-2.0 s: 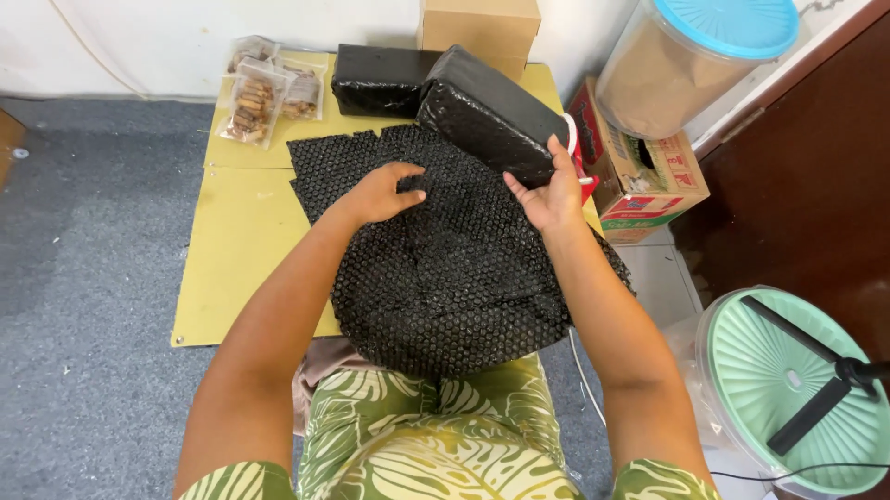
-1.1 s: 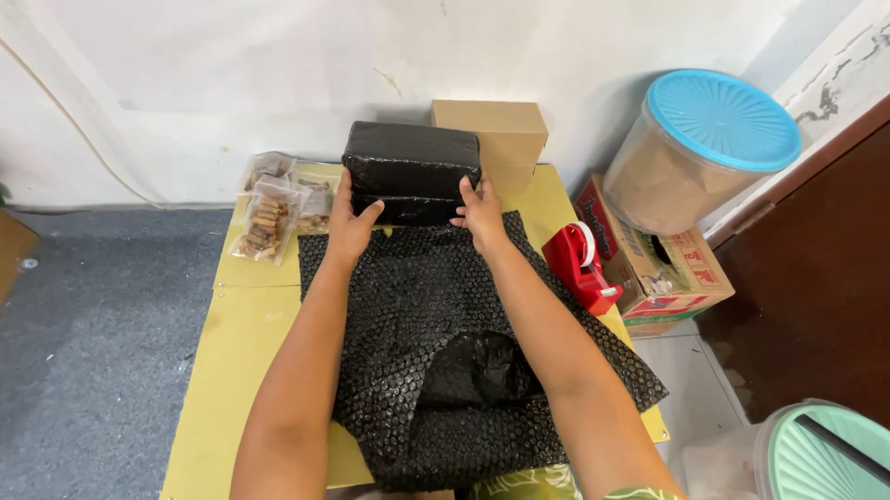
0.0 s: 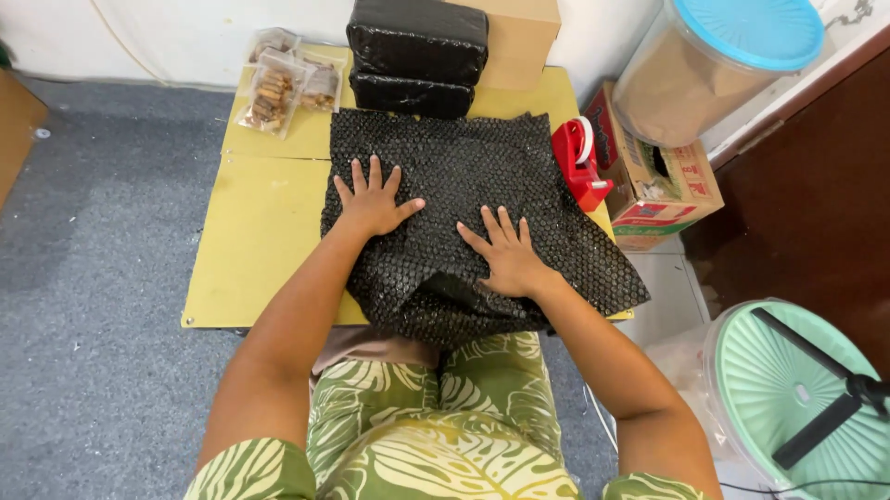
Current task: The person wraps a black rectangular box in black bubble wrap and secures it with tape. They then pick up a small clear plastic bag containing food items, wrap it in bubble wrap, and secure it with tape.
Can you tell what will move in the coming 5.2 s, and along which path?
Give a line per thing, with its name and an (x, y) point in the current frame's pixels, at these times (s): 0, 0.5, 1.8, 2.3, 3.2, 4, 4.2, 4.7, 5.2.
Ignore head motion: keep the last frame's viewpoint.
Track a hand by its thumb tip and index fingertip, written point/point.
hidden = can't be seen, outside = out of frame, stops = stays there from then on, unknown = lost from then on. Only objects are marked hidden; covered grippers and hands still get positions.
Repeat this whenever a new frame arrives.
stack of black bubble wrap sheets: (452, 222) (450, 239) (453, 241) (452, 243) (453, 235) stops
small clear bag of food: (271, 94) (271, 94) (271, 94) (271, 94) (327, 111) (373, 110) (377, 113) (461, 141) (460, 172)
left hand: (424, 199)/(396, 171) (426, 313)/(408, 232) (448, 323)/(433, 271) (450, 321)/(435, 271) (325, 145)/(305, 132) (366, 138)/(354, 126) (353, 130)/(358, 130) (416, 113)/(423, 126) (415, 156)/(419, 164)
right hand: (481, 280)/(458, 226) (459, 285)/(464, 228) (458, 343)/(457, 271) (458, 311)/(452, 244) (404, 120)/(378, 139) (417, 104)/(383, 122) (390, 134)/(388, 124) (515, 133)/(513, 124) (504, 170)/(510, 157)

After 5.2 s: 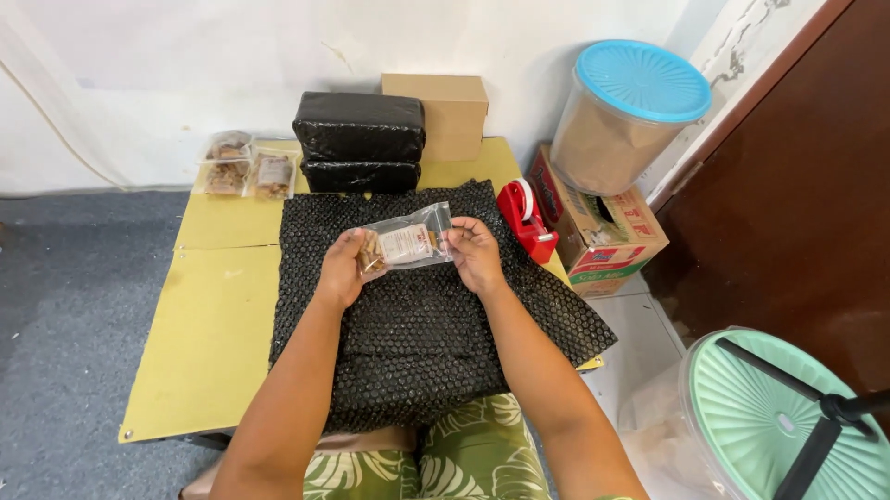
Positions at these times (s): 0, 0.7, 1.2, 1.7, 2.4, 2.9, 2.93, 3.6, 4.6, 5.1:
small clear bag of food: (405, 242) (399, 245) (397, 250) (403, 261) (433, 223) (403, 263) (406, 260) (424, 233) (422, 231) (436, 219)
small black bubble wrap piece: (403, 289) (403, 289) (403, 289) (403, 289) (388, 276) (379, 243) (379, 243) (386, 258) (395, 267) (395, 267)
left hand: (359, 230)/(365, 237) (358, 236)/(372, 235) (360, 240)/(372, 239) (371, 245)/(383, 245) (408, 291)/(389, 261) (362, 253)/(361, 239) (362, 253)/(362, 242) (371, 262)/(384, 253) (401, 256)/(406, 262) (342, 238)/(358, 246)
right hand: (450, 234)/(454, 220) (436, 242)/(434, 224) (432, 246)/(426, 241) (423, 254)/(422, 245) (465, 227)/(464, 229) (434, 251)/(435, 242) (437, 248)/(437, 240) (458, 233)/(463, 227) (454, 233)/(468, 217) (469, 227)/(480, 219)

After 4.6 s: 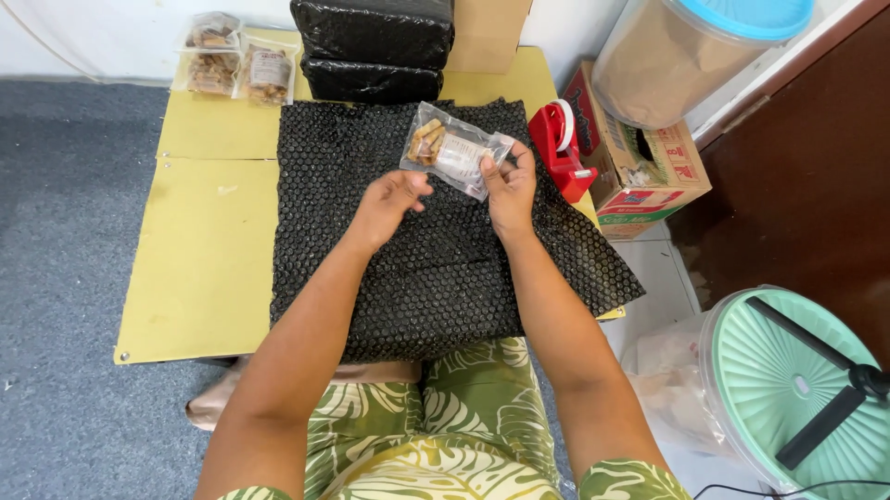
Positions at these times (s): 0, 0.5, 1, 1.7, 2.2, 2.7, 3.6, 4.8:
small clear bag of food: (455, 151) (470, 140) (431, 182) (413, 224) (417, 224) stops
small black bubble wrap piece: (414, 194) (414, 194) (405, 166) stops
left hand: (423, 180)/(427, 187) (356, 153)/(375, 164) (382, 176)/(390, 167) (383, 173)/(370, 178) (402, 225)/(390, 194) (405, 225)/(390, 194) (406, 236)/(398, 204) (413, 229)/(411, 196)
right hand: (484, 157)/(501, 139) (501, 151)/(513, 143) (463, 171)/(469, 148) (431, 214)/(439, 184) (437, 214)/(442, 187) (441, 212)/(441, 185) (456, 205)/(451, 185) (452, 214)/(453, 194)

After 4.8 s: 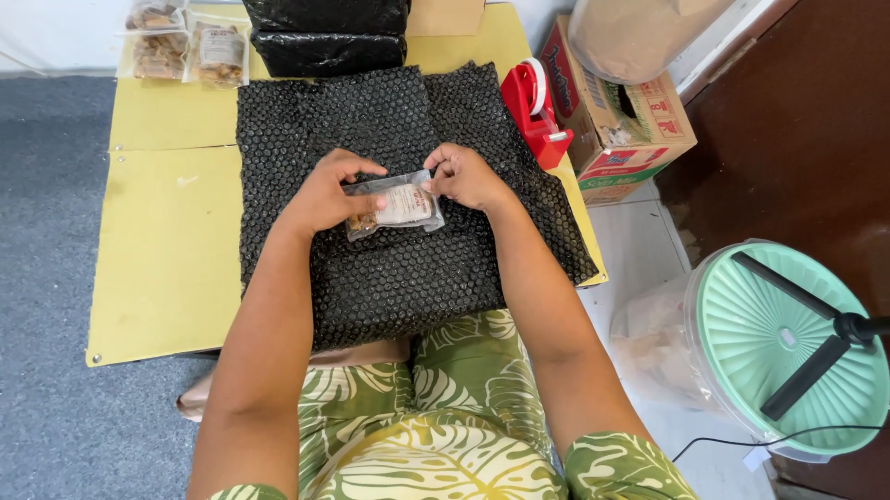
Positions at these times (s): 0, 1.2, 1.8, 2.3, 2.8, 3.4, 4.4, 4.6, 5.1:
small clear bag of food: (394, 206) (392, 207) (399, 203) (399, 204) (403, 201) (399, 193) (402, 171) hidden hidden
small black bubble wrap piece: (373, 150) (374, 149) (381, 148) (374, 149) (378, 153) (380, 154) (395, 159) stops
left hand: (385, 208)/(380, 174) (388, 217)/(386, 191) (395, 260)/(382, 214) (379, 236)/(378, 216) (376, 215)/(378, 205) (373, 208)/(375, 197) (349, 171)/(352, 170) (351, 151)/(351, 160) (346, 138)/(349, 156)
right hand: (427, 190)/(426, 168) (421, 246)/(416, 210) (423, 229)/(423, 209) (428, 236)/(416, 206) (446, 240)/(412, 200) (422, 217)/(417, 201) (428, 179)/(427, 169) (430, 163)/(430, 161) (443, 147)/(435, 151)

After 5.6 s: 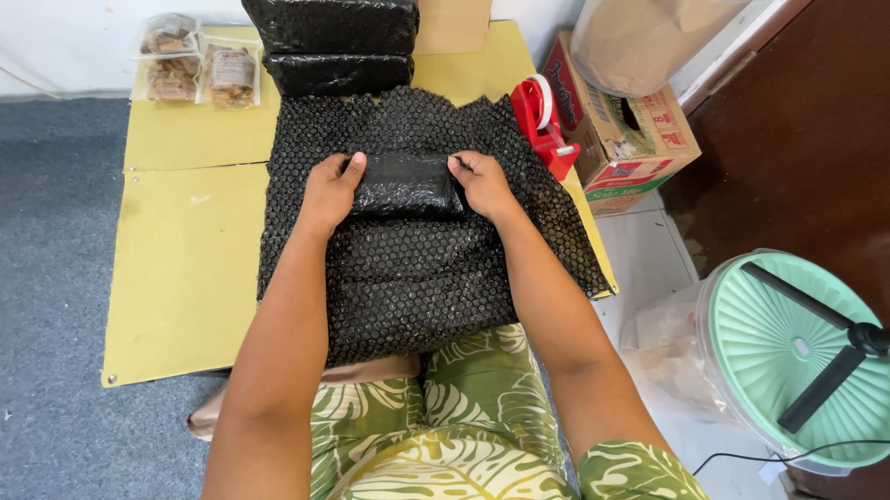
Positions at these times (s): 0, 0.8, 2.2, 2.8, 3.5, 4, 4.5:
left hand: (357, 159)/(359, 178) (368, 166)/(341, 147) (387, 172)/(361, 152) (385, 203)/(366, 185) (374, 215)/(353, 180) (370, 195)/(342, 174) (360, 181)/(330, 166)
right hand: (448, 163)/(441, 165) (449, 165)/(443, 167) (425, 203)/(433, 160) (429, 189)/(423, 172) (431, 198)/(433, 193) (426, 189)/(445, 130) (431, 180)/(425, 161)

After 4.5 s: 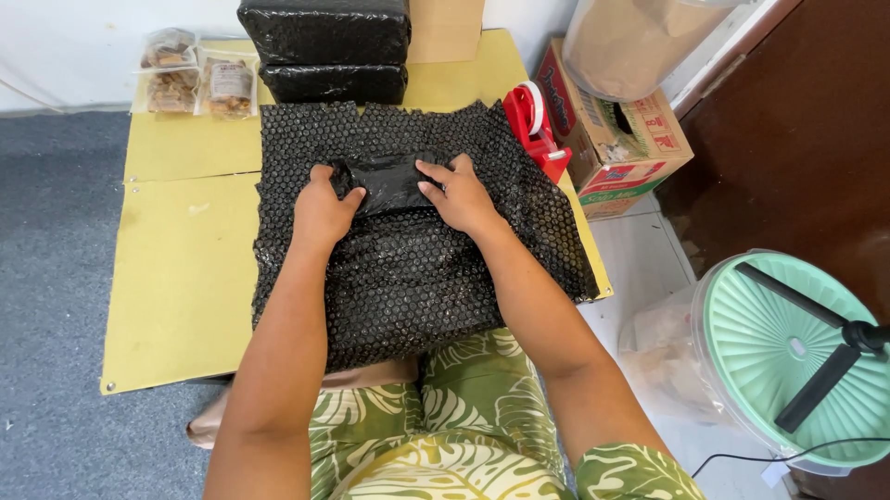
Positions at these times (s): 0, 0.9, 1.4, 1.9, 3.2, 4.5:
small black bubble wrap piece: (388, 183) (383, 180) (417, 146) (393, 171) (382, 176) (400, 186)
left hand: (355, 188)/(326, 173) (357, 162)/(350, 156) (401, 191)/(383, 153) (368, 170)/(365, 201) (386, 173)/(384, 179) (401, 192)/(403, 176)
right hand: (425, 185)/(419, 167) (408, 191)/(405, 160) (438, 166)/(429, 160) (425, 169)/(420, 143) (416, 174)/(412, 163) (418, 189)/(413, 168)

